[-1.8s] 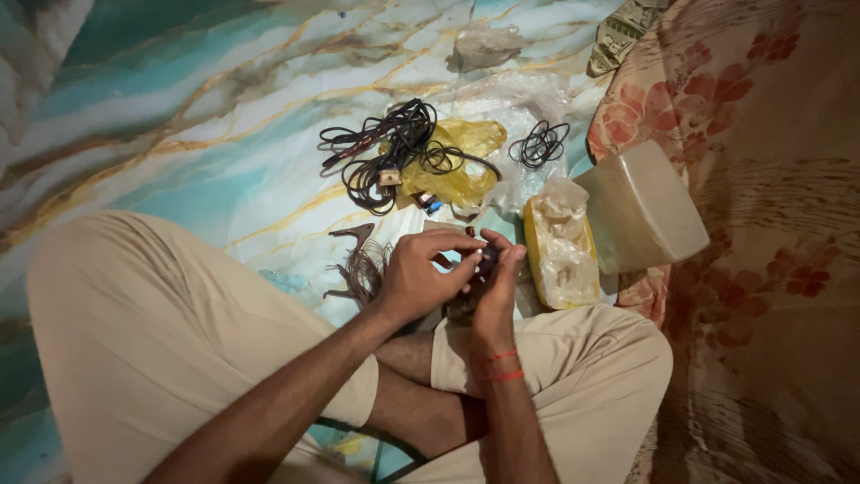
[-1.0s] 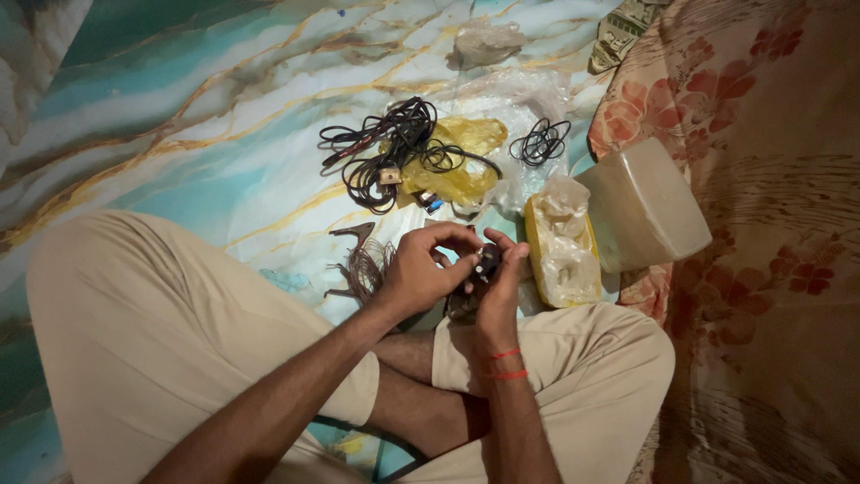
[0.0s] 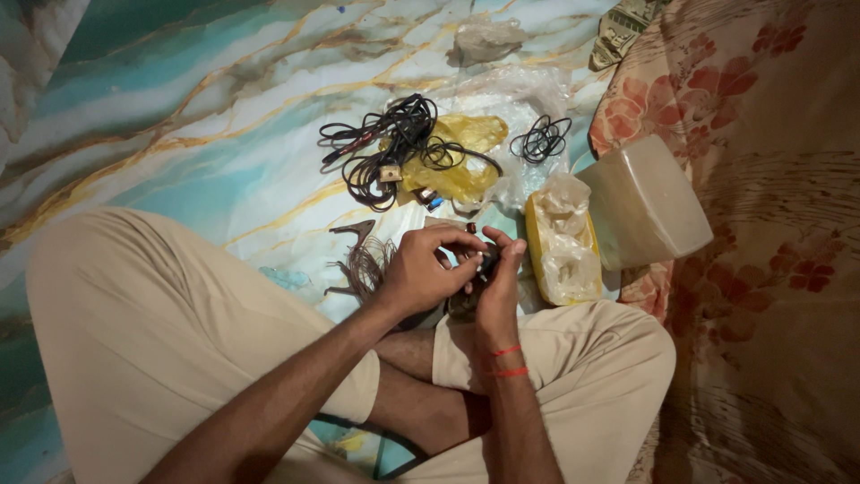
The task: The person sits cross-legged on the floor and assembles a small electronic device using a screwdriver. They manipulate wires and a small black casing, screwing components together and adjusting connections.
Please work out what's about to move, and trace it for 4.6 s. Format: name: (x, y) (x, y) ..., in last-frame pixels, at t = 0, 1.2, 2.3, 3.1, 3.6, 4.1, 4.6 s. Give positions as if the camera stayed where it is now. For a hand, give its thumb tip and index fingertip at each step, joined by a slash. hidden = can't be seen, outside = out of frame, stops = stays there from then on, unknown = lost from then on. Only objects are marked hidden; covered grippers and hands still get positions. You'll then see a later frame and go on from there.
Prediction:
left hand: (478, 260)/(480, 247) (478, 263)/(481, 248) (463, 262)/(464, 253) (474, 259)/(479, 243) stops
right hand: (523, 243)/(482, 231) (522, 243)/(483, 234) (492, 248)/(472, 245) (497, 242)/(472, 227) (487, 245)/(471, 241) (504, 243)/(477, 239) (506, 242)/(474, 241)

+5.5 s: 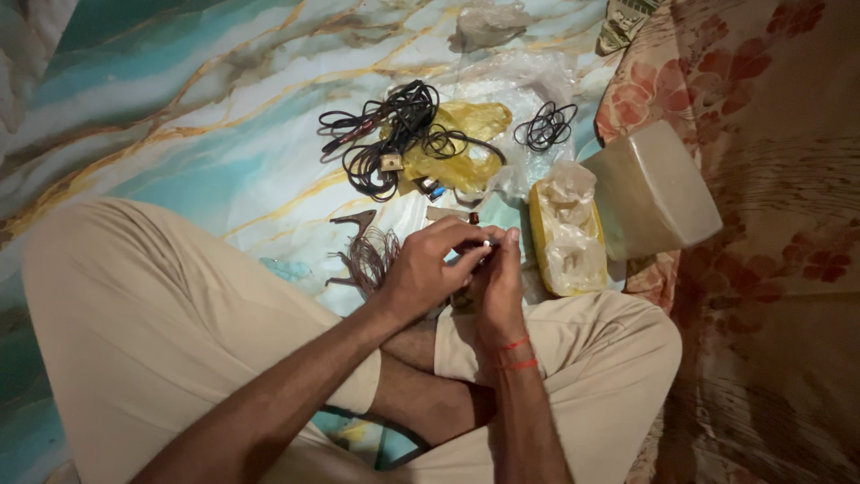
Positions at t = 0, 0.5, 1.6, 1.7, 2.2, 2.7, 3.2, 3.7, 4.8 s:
left hand: (484, 252)/(486, 234) (476, 255)/(481, 229) (480, 248)/(484, 231) (478, 243)/(480, 231) (480, 249)/(481, 233) (475, 247)/(477, 236) (470, 244)/(474, 238) (469, 232)/(480, 225) (481, 248)/(487, 232)
right hand: (518, 234)/(475, 239) (494, 235)/(480, 239) (521, 228)/(470, 235) (520, 229)/(471, 238) (525, 231)/(474, 237) (517, 231)/(472, 236) (523, 230)/(473, 236) stops

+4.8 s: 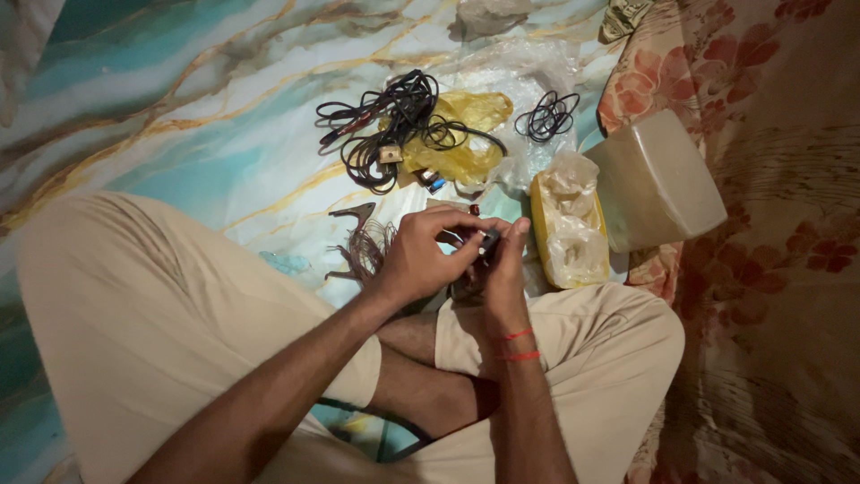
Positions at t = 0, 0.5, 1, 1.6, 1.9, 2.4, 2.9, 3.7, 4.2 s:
left hand: (480, 238)/(485, 221) (478, 248)/(479, 230) (477, 252)/(482, 234) (481, 244)/(482, 232) (479, 245)/(480, 235) (472, 249)/(472, 240) (472, 253)/(468, 244) (477, 249)/(479, 215) (481, 248)/(487, 223)
right hand: (527, 219)/(474, 228) (524, 224)/(476, 234) (531, 223)/(474, 241) (531, 222)/(476, 236) (529, 223)/(471, 233) (525, 223)/(474, 232) (519, 227)/(472, 236) (494, 228)/(472, 229) (500, 229)/(477, 222)

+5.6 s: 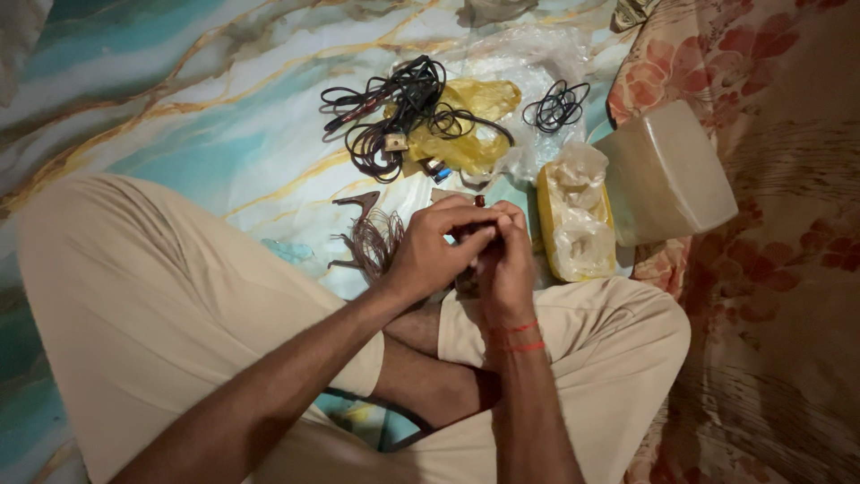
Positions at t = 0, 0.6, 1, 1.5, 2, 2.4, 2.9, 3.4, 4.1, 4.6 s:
small black plastic casing: hidden (491, 224) (488, 228) (496, 225) (490, 221) (481, 209) (475, 202) stops
small thin metal screwdriver: hidden hidden hidden hidden (444, 219) (437, 216) (441, 199) (434, 198) hidden hidden
left hand: (492, 232)/(500, 209) (489, 243)/(502, 205) (490, 244)/(507, 208) (495, 239)/(501, 204) (481, 218)/(485, 193) (465, 205)/(473, 188) (452, 199)/(462, 183) (458, 201)/(453, 173) (460, 197)/(450, 168) (464, 197)/(464, 189)
right hand: (509, 215)/(489, 211) (504, 220)/(487, 212) (502, 220)/(488, 217) (538, 214)/(489, 208) (546, 216)/(496, 192) (534, 214)/(506, 186) (513, 214)/(488, 190) (475, 222)/(480, 194) (464, 231)/(483, 196) (460, 226)/(471, 202)

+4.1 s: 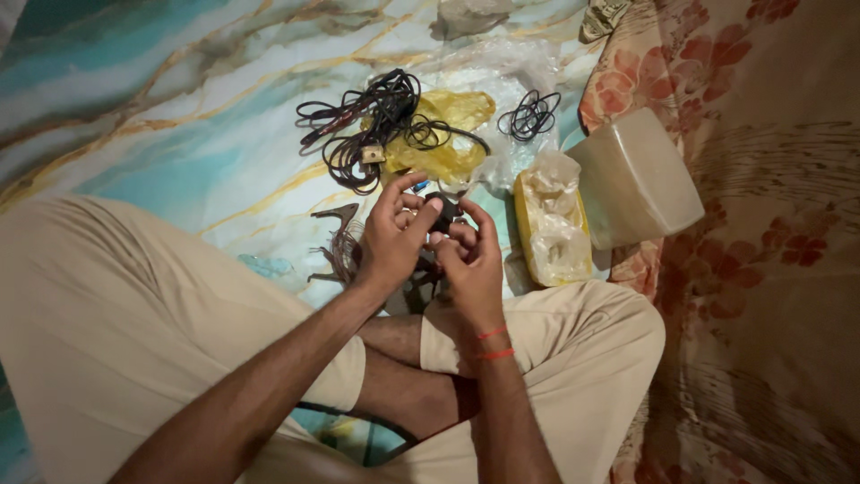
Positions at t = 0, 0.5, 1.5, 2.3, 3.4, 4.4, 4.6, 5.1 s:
small black plastic casing: (442, 212) (444, 214) (444, 218) (443, 216) (484, 212) hidden hidden hidden
left hand: (435, 206)/(424, 177) (438, 206)/(438, 198) (433, 215)/(437, 189) (454, 227)/(448, 200) (417, 191)/(424, 177) (426, 194)/(435, 189) stops
right hand: (440, 239)/(457, 204) (436, 234)/(446, 210) (432, 238)/(465, 202) (442, 233)/(460, 208) (482, 227)/(479, 208) (488, 218)/(474, 210) (491, 222)/(482, 212) (464, 216)/(469, 197)

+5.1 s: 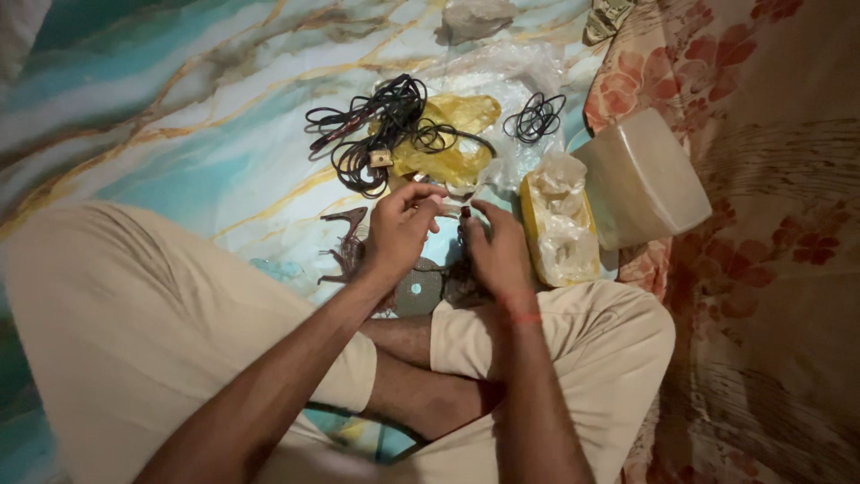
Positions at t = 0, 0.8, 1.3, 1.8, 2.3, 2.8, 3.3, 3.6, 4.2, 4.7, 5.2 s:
short thick black cable: (476, 138) (476, 138) (476, 138) (500, 116) (471, 151) (478, 206) (472, 217) (435, 236) (453, 220) (469, 206) (457, 230)
left hand: (437, 201)/(444, 194) (436, 198)/(442, 190) (439, 204)/(442, 196) (437, 203)/(441, 195) (443, 199)/(445, 191) (449, 206)/(447, 191) (453, 214)/(456, 195) (410, 213)/(422, 195) (384, 179)/(379, 132) (403, 222)/(384, 206) (400, 230)/(391, 211)
right hand: (474, 219)/(478, 201) (468, 202)/(482, 184) (464, 194)/(486, 187) (521, 169)/(527, 166) (511, 188)/(499, 193) (507, 203)/(504, 197) (515, 208)/(495, 202) (439, 277)/(425, 282) (452, 266)/(442, 266) (464, 259)/(452, 265) (457, 268)/(441, 275)

